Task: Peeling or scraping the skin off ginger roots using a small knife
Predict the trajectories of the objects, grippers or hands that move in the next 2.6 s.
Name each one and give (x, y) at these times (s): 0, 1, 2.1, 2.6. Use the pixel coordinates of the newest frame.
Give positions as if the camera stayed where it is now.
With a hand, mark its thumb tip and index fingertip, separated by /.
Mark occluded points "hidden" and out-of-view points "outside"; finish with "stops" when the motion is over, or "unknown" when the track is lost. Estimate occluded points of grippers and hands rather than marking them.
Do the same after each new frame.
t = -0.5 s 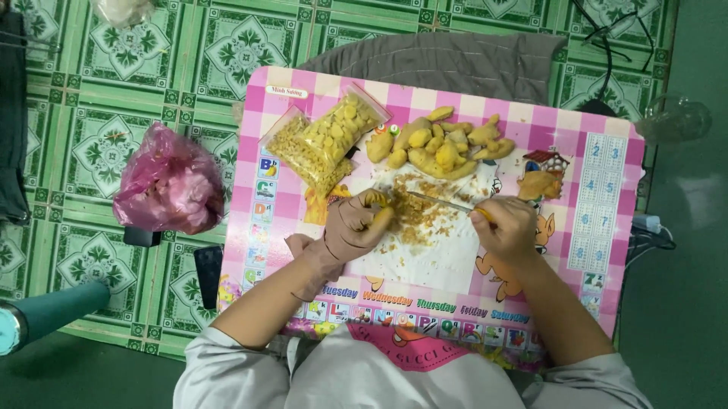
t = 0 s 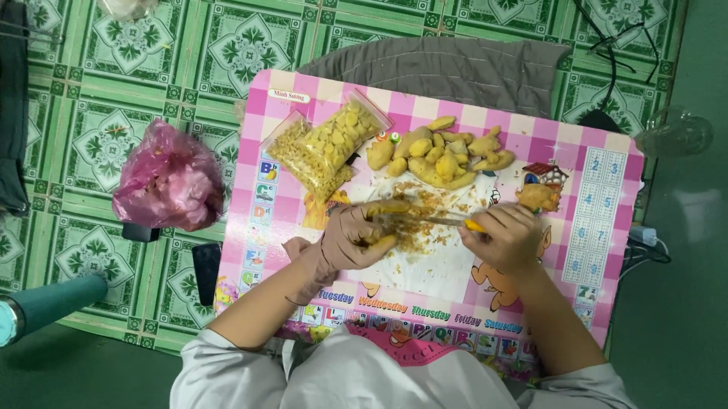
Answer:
small knife with yellow-orange handle: (453, 223) (447, 205) (475, 218) (450, 220)
left hand: (395, 237)/(368, 251) (399, 230)/(391, 240) (343, 192)/(362, 210) (340, 222)/(356, 243)
right hand: (459, 224)/(476, 220) (456, 224)/(472, 211) (473, 226)/(488, 219) (649, 235)/(653, 225)

